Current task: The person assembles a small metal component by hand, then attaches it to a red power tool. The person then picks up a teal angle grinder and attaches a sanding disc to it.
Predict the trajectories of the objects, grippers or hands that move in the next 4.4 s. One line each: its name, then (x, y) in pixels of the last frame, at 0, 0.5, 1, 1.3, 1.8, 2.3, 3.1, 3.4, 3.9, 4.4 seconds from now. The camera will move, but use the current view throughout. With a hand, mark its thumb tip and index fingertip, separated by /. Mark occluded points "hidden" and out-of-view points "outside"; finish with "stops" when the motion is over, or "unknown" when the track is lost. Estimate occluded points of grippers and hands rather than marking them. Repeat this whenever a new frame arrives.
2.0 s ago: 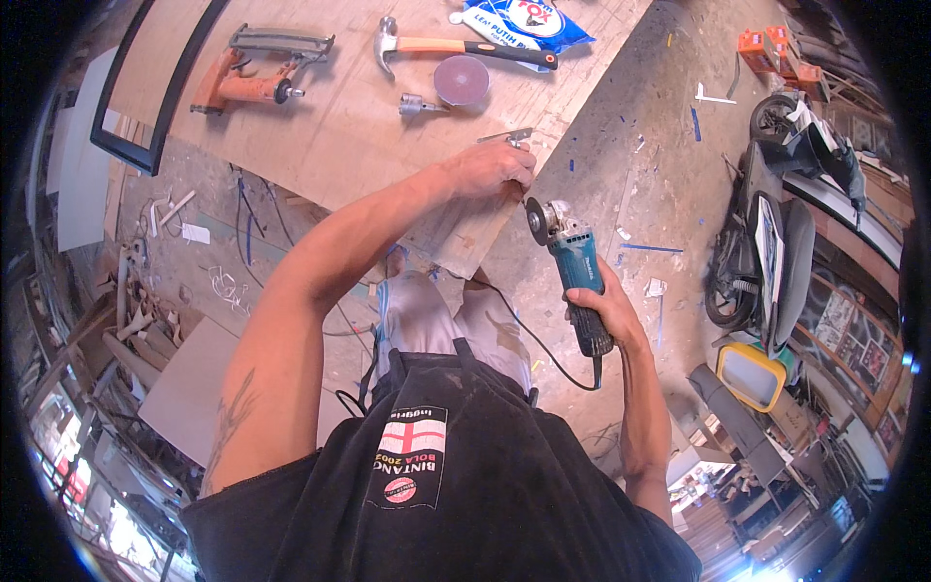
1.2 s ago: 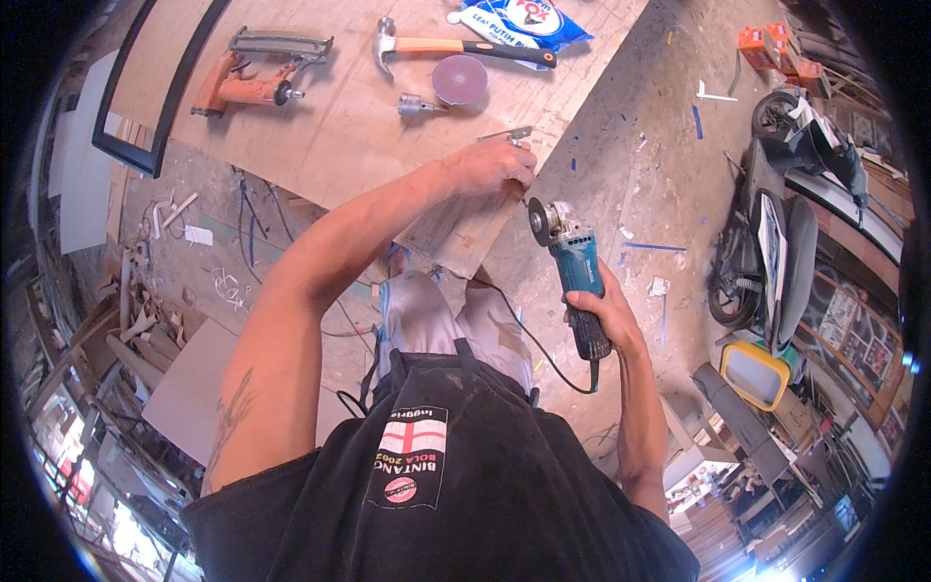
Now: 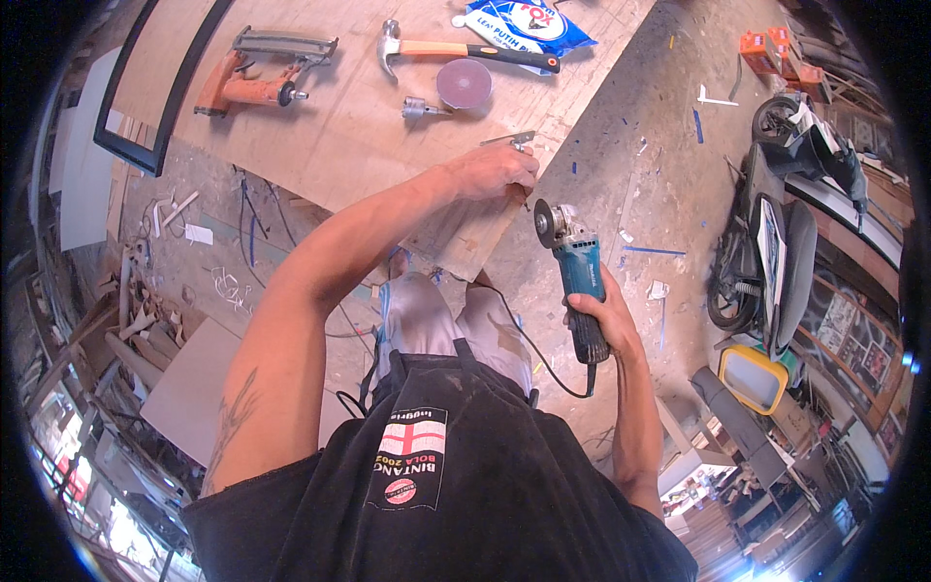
teal angle grinder: (579, 274) (577, 274) (576, 273) (583, 282) (588, 340) (521, 343) (377, 234) (355, 189) (370, 178) (378, 185)
small thin drill bit: (527, 207) (527, 206) (527, 205) (527, 205) (456, 206) (383, 212) (312, 246) (280, 247) (283, 231) (369, 279)
left hand: (519, 193)/(522, 192) (519, 195)/(523, 192) (519, 193)/(523, 192) (518, 192)/(524, 190) (448, 209)/(446, 208) (372, 216)/(372, 210) (308, 251)/(307, 252) (278, 253)/(278, 255) (277, 236)/(277, 238) (365, 291)/(363, 291)
right hand: (572, 298)/(579, 263) (570, 298)/(577, 263) (569, 297)/(578, 261) (573, 303)/(582, 272) (628, 331)/(585, 302) (584, 323)/(538, 293) (415, 226)/(411, 231) (389, 178)/(389, 191) (393, 212)/(417, 164) (411, 198)/(428, 161)

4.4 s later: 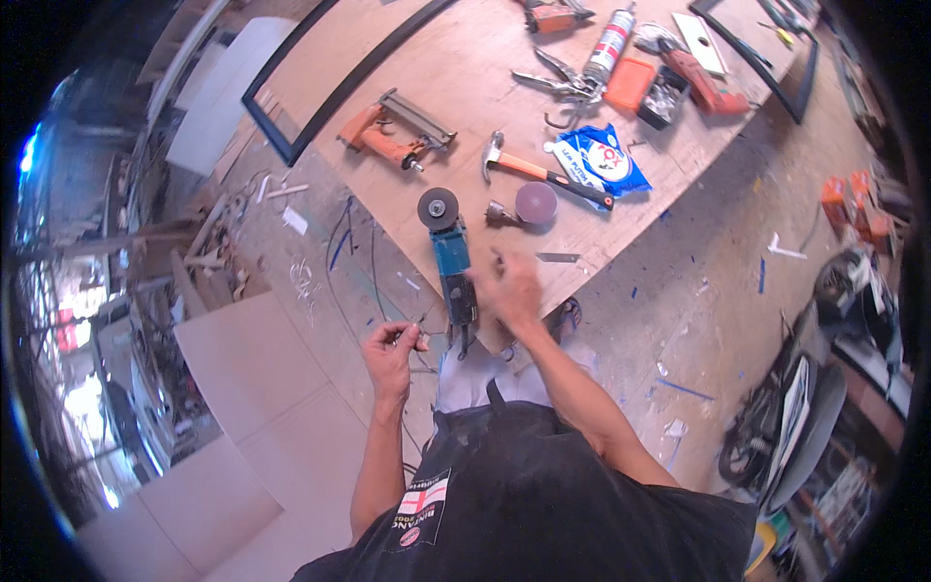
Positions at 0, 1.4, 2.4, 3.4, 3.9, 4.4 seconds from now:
small thin drill bit: (420, 322) (556, 260) (591, 249) (584, 272) (580, 271) hidden
silver metal hole saw: (499, 214) (602, 242) (596, 246) (587, 259) stops
left hand: (414, 328)/(413, 328) (545, 265)/(546, 270) (583, 250)/(584, 246) (576, 282)/(576, 269) (567, 278)/(569, 271) (576, 278)/(574, 270)
right hand: (474, 276)/(497, 253) (618, 253)/(610, 240) (615, 252)/(604, 237) (593, 268)/(579, 260) stops

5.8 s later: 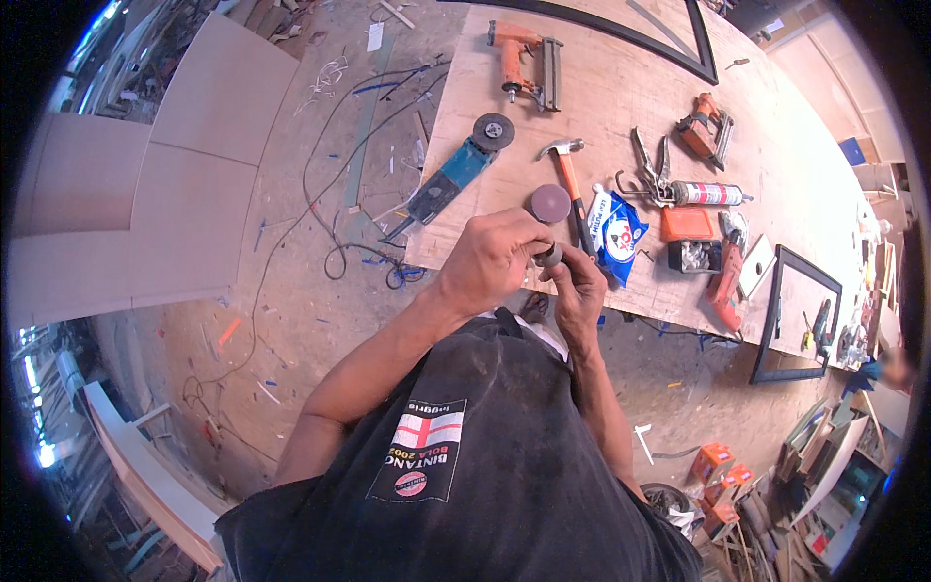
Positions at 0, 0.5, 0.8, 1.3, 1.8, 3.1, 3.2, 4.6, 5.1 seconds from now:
silver metal hole saw: (548, 255) (543, 248) (523, 236) (506, 269) (453, 298) (453, 312) stops
left hand: (540, 244)/(545, 240) (531, 239)/(531, 234) (508, 223)/(510, 220) (487, 263)/(489, 256) (437, 297)/(439, 291) (437, 309)/(438, 305) stops
right hand: (551, 262)/(550, 248) (549, 261)/(547, 254) (542, 261)/(551, 252) (522, 286)/(528, 281) (473, 308)/(480, 305) (472, 321)/(479, 316) (472, 322)/(479, 317) (475, 317)/(482, 313) (475, 316)/(483, 312)

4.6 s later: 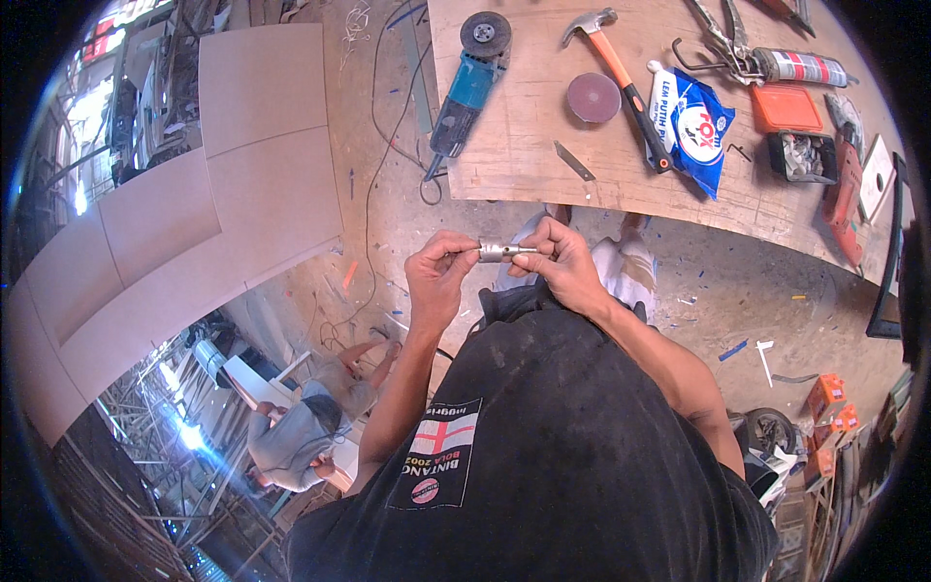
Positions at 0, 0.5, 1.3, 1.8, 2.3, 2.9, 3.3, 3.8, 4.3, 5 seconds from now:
silver metal hole saw: (495, 252) (494, 249) (496, 208) (509, 179) (570, 151) (576, 158) (570, 157) (559, 171) (570, 180) (567, 181)
left hand: (477, 254)/(478, 249) (476, 250)/(477, 247) (478, 206)/(483, 200) (493, 173)/(496, 170) (549, 152)/(554, 150) (540, 152)/(565, 151) (533, 152)/(559, 148) (534, 166)/(554, 159) (544, 174)/(563, 165) (539, 176)/(560, 168)
right hand: (518, 257)/(528, 251) (519, 255)/(528, 250) (521, 218)/(530, 213) (535, 191)/(541, 182) (594, 158)/(597, 151) (601, 165)/(603, 160) (594, 169)/(597, 161) (589, 188)/(594, 178) (747, 151)/(749, 147) (716, 153)/(715, 149)

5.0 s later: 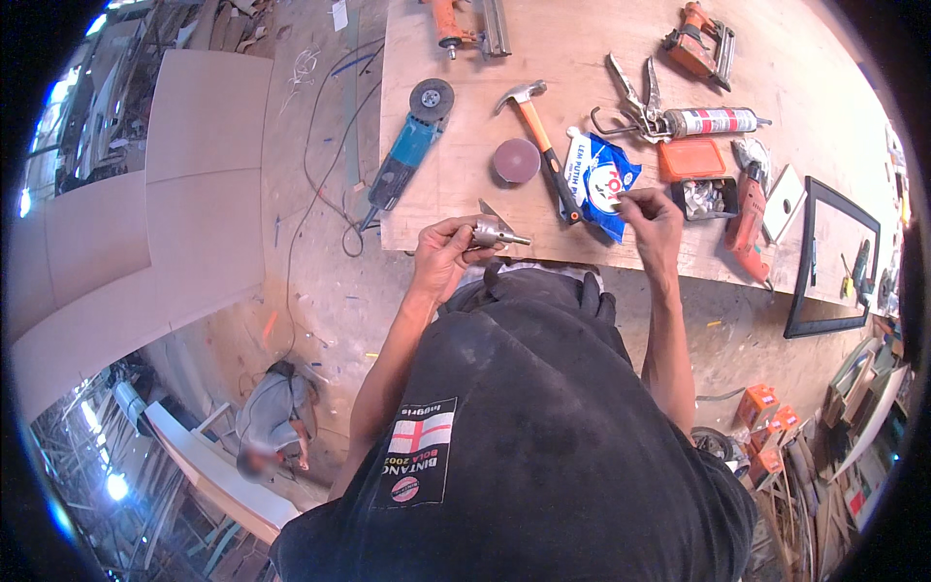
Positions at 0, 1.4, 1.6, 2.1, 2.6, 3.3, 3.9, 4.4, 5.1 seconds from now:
silver metal hole saw: (492, 233) (506, 244) (508, 244) (508, 244) (507, 247) (507, 247) (492, 241) stops
tiny set screw: (617, 199) (527, 249) (524, 247) (522, 247) (521, 250) (521, 248) (566, 212) (566, 207) (551, 222)
left hand: (467, 228)/(486, 221) (486, 234)/(504, 231) (486, 235)/(505, 232) (488, 236)/(504, 231) (488, 239)/(504, 234) (490, 237)/(504, 233) (471, 231)/(488, 227) stops
right hand: (624, 204)/(623, 200) (533, 257)/(534, 237) (531, 256)/(532, 241) (530, 255)/(532, 246) (529, 260)/(531, 244) (529, 251)/(530, 243) (578, 213)/(566, 219) (579, 207)/(566, 212) (559, 218)/(550, 220)

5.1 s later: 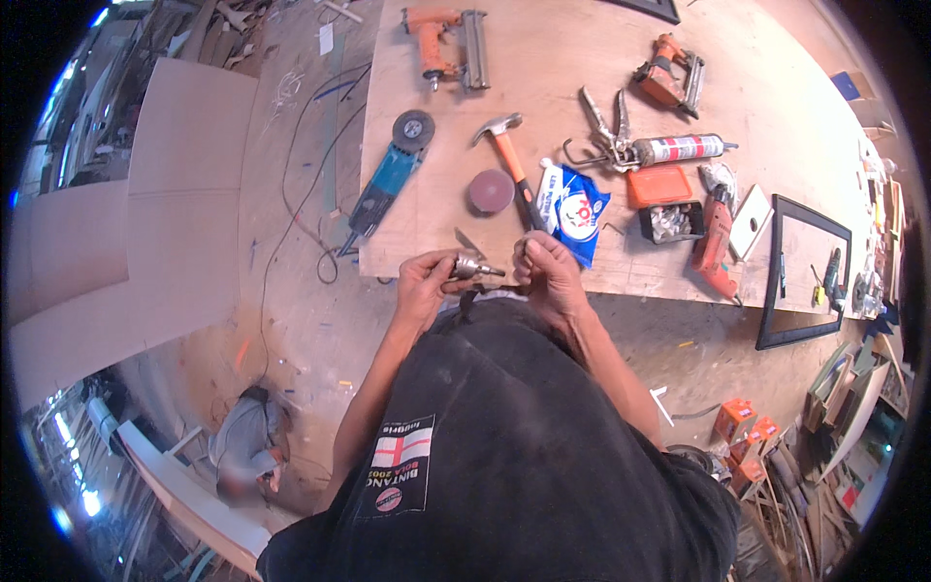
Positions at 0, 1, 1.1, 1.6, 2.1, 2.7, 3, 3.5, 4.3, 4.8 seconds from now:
silver metal hole saw: (470, 268) (478, 268) (479, 268) (480, 267) (484, 272) (481, 277) (476, 274) (476, 273) (502, 297) (504, 298)
tiny set screw: (522, 249) (490, 270) (491, 270) (492, 267) (496, 275) hidden hidden hidden hidden hidden
small black hex key: (612, 227) (612, 227) (612, 227) (612, 227) (612, 227) (612, 227) hidden hidden (516, 301) (517, 303)
left hand: (449, 259)/(465, 256) (462, 260)/(474, 255) (463, 261)/(475, 255) (465, 260)/(476, 254) (468, 264)/(480, 260) (466, 266)/(479, 265) (459, 262)/(474, 261) (459, 261)/(476, 259) (493, 282)/(503, 284) (496, 282)/(505, 286)
right hand: (530, 245)/(522, 247) (499, 276)/(500, 264) (499, 276)/(500, 264) (503, 274)/(503, 264) (506, 281)/(505, 268) (557, 257)/(561, 239) (605, 231)/(611, 226) (615, 232)/(622, 231) (532, 309)/(527, 299) (533, 313)/(529, 302)

